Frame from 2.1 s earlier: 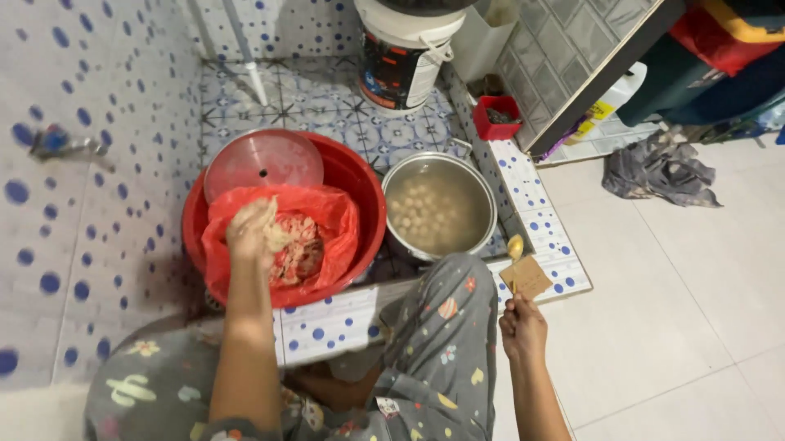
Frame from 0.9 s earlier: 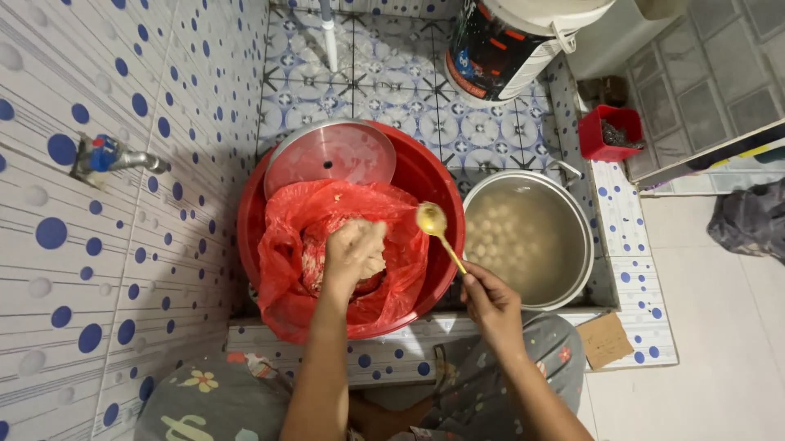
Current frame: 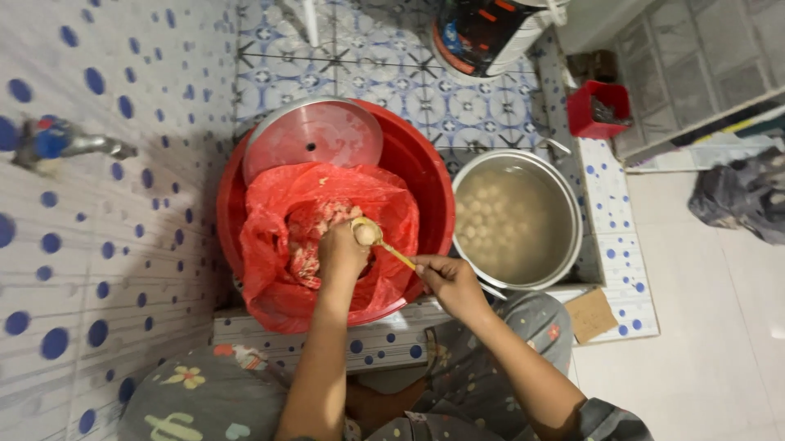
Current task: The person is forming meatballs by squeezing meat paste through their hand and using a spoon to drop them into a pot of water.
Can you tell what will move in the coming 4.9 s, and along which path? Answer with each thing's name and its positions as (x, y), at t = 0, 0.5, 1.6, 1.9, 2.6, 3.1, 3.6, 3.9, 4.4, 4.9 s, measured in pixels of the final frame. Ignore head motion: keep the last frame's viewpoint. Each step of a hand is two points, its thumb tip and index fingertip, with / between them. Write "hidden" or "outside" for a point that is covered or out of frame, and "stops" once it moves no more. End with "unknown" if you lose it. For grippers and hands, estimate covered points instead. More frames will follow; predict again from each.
gold spoon: (386, 246) (500, 222) (402, 266) (435, 242) (479, 234) (490, 231) (512, 223) (509, 225) stops
pale meatball: (365, 233) (486, 212) hidden hidden hidden hidden hidden hidden hidden hidden
left hand: (363, 240)/(358, 228) (361, 232)/(357, 231) (391, 227)/(378, 224) (349, 218)/(341, 223) (352, 223)/(345, 222) (349, 216)/(356, 224) (373, 224)/(357, 234) (370, 219)/(368, 223) (374, 228)/(371, 230) (371, 231)/(364, 238)
right hand: (422, 270)/(411, 263) (514, 249)/(510, 239) (420, 279)/(411, 273) (464, 273)/(454, 262) (501, 250)/(495, 244) (506, 248)/(500, 242) (523, 255)/(521, 247) stops

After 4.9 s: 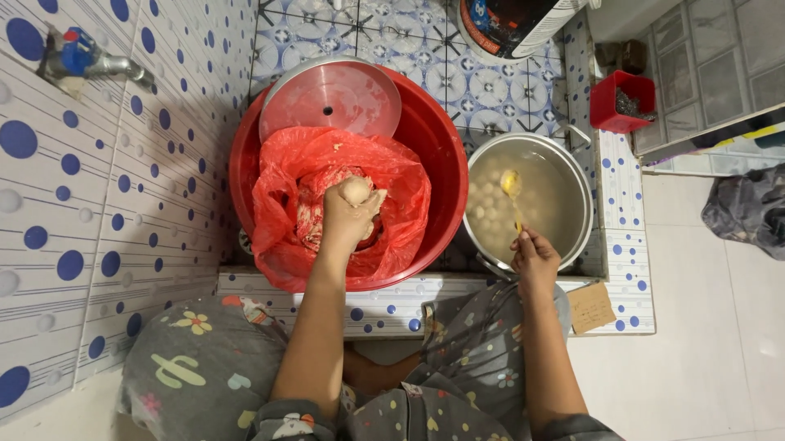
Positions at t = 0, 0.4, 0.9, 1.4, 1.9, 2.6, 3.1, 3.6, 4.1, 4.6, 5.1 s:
gold spoon: (514, 202) (449, 193) (391, 196) (420, 229) (526, 232) (406, 231) (430, 219) (467, 232) stops
handful of meat paste: (357, 198) (364, 196) (363, 213) (361, 196) (361, 211) (369, 197) (357, 199) (376, 202) stops
pale meatball: hidden hidden (359, 194) (404, 212) hidden hidden hidden hidden hidden hidden hidden
left hand: (382, 190)/(374, 196) (387, 185)/(381, 186) (385, 189)/(372, 203) (377, 212)/(377, 208) (382, 200)/(364, 205) (391, 189)/(383, 185) (370, 177)/(365, 181) (388, 179)/(385, 198) (399, 196)/(386, 209) (398, 194)/(391, 193) (397, 184)/(392, 186)
right hand: (526, 234)/(523, 226) (475, 230)/(469, 221) (425, 226)/(414, 215) (448, 253)/(442, 247) (541, 260)/(534, 249) (432, 250)/(425, 245) (455, 248)/(448, 238) (490, 268)/(485, 257) stops

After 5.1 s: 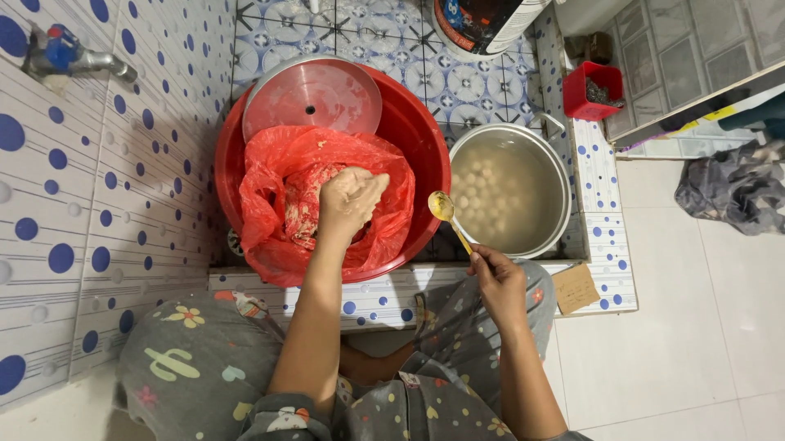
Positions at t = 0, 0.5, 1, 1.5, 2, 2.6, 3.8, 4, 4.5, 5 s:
gold spoon: (451, 222) (450, 223) (451, 223) (435, 202) (387, 190) (448, 223) (417, 247) (427, 265) (607, 326) (607, 318)
handful of meat paste: (356, 192) (356, 191) (355, 194) (361, 192) (362, 211) (345, 194) (385, 218) (357, 230) (346, 225) (349, 213)
pale meatball: hidden hidden hidden hidden (357, 190) (434, 206) hidden hidden hidden hidden
left hand: (379, 175)/(375, 178) (382, 177)/(368, 189) (378, 189)/(368, 196) (390, 186)/(381, 180) (384, 195)/(372, 205) (368, 211)/(363, 208) (409, 208)/(402, 210) (353, 192)/(360, 212) (370, 205)/(343, 225) (372, 200)/(366, 189)
right hand: (477, 258)/(470, 247) (475, 257)/(470, 248) (476, 258)/(470, 248) (464, 241)/(457, 227) (419, 221)/(409, 209) (471, 248)/(465, 243) (442, 258)/(434, 257) (463, 288)/(454, 281) (606, 361)/(594, 345) (598, 352)/(590, 343)

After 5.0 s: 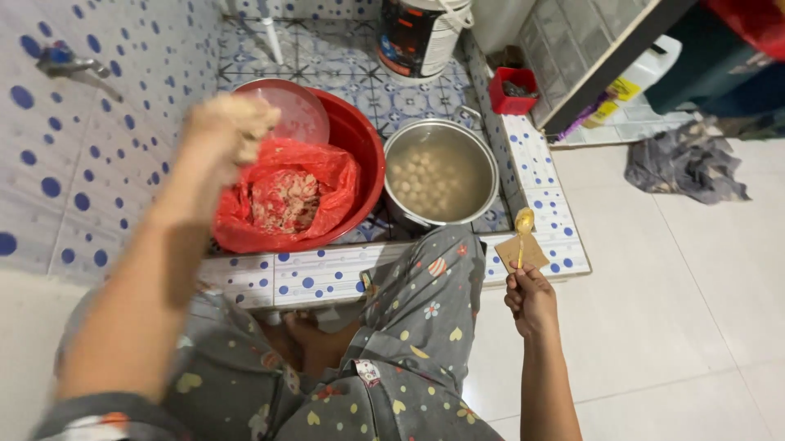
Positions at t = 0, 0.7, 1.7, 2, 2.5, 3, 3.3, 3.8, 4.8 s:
gold spoon: (522, 236) (483, 208) (341, 125) (323, 126) (314, 119) (273, 105) (288, 139) (417, 172) (300, 190)
handful of meat paste: (249, 125) (152, 72) (254, 125) (261, 128) (261, 136) (274, 155) (278, 163) (293, 191) (270, 164)
pale meatball: hidden hidden hidden hidden hidden (267, 140) (267, 132) (405, 162) hidden
left hand: (264, 111)/(262, 108) (168, 52)/(164, 52) (271, 115)/(266, 128) (282, 126)/(278, 122) (280, 126)/(278, 131) (293, 138)/(284, 148) (301, 157)/(296, 158) (297, 193)/(296, 195) (283, 142)/(262, 151)
right hand: (521, 269)/(514, 263) (487, 244)/(481, 240) (357, 153)/(349, 152) (342, 154)/(333, 152) (334, 146)/(325, 139) (307, 128)/(291, 114) (314, 160)/(301, 150) (434, 191)/(431, 187) (323, 208)/(315, 202)

